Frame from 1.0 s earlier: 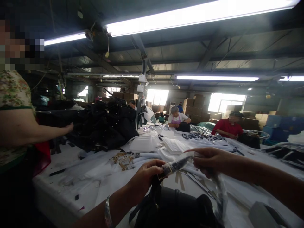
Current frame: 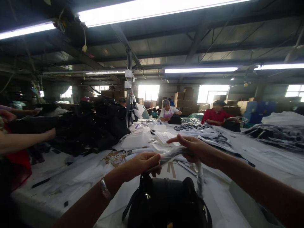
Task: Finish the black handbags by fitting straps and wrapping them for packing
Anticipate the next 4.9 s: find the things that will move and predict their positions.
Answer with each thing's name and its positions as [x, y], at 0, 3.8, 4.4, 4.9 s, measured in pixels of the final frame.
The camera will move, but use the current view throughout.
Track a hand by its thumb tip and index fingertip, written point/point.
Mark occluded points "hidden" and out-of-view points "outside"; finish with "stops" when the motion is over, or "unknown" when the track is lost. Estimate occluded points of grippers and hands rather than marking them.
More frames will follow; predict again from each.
black handbag: [167, 204] hidden [185, 186] [184, 185]
long clear plastic handle sleeve: [181, 152] [180, 146] stops
left hand: [158, 153]/[162, 164] [152, 212]/[146, 216] [151, 217]/outside outside

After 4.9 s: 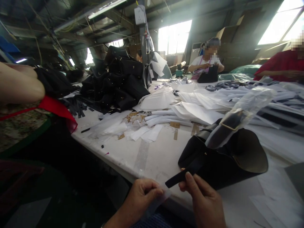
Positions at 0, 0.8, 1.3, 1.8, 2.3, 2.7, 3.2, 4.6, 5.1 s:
black handbag: [221, 160] [220, 159] [224, 155] [221, 154] [216, 154] [214, 155] [218, 156] hidden hidden
small clear plastic strap sleeve: [158, 198] [180, 181] [189, 172] [188, 171] [188, 170] [193, 163] [188, 175] hidden hidden
left hand: [164, 189]/[163, 199] [190, 167]/[191, 173] [199, 153]/[198, 154] [189, 156]/[191, 162] [190, 163]/[192, 161] [189, 170]/[195, 164] [181, 194]/[192, 190] unknown
right hand: [185, 175]/[182, 184] [200, 179]/[192, 174] [200, 166]/[194, 167] [195, 158]/[194, 164] [194, 155]/[196, 172] [197, 156]/[195, 171] [195, 158]/[196, 177] outside outside

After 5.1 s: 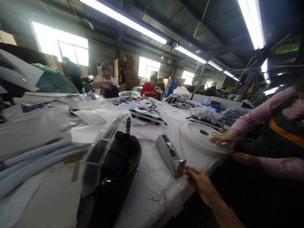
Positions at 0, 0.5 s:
piece of clear tape: [183, 167] outside
right hand: [184, 167]/[183, 168] [109, 225]/outside

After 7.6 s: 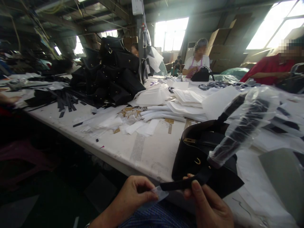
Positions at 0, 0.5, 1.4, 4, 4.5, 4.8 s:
small clear plastic strap sleeve: [158, 194] [158, 194] [189, 187] hidden hidden hidden
left hand: [159, 197]/[156, 197] [164, 194]/[161, 193] [194, 171]/[195, 175] unknown
right hand: [191, 182]/[186, 178] [186, 184]/[184, 192] [195, 181]/[192, 185] outside outside outside

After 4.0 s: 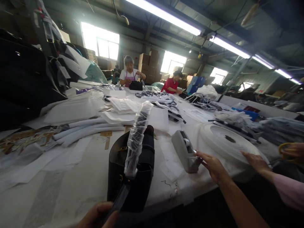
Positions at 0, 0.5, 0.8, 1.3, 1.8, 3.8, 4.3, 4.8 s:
black handbag: hidden hidden hidden [131, 167] [131, 167] [133, 167] [114, 177] [113, 179]
piece of clear tape: [194, 153] [200, 165] [189, 177] [123, 200] [125, 202] hidden hidden hidden
right hand: [197, 151]/[195, 154] [203, 166]/[202, 165] [190, 179]/[188, 180] [119, 203]/[123, 217] [126, 209]/[125, 208] unknown

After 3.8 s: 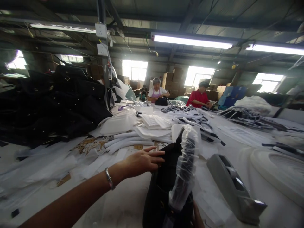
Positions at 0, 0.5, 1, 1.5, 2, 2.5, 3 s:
black handbag: [169, 190] [152, 196] [153, 197] [155, 219] [162, 222] [170, 223] [176, 222]
long clear plastic handle sleeve: [187, 161] [187, 161] [187, 161] [186, 161] [194, 169] [208, 181] [213, 184]
left hand: [154, 166]/[160, 172] outside [187, 213]/[196, 202] outside/[200, 212] [193, 218]/[198, 215] [199, 205]/[201, 204] [199, 210]/[192, 209]

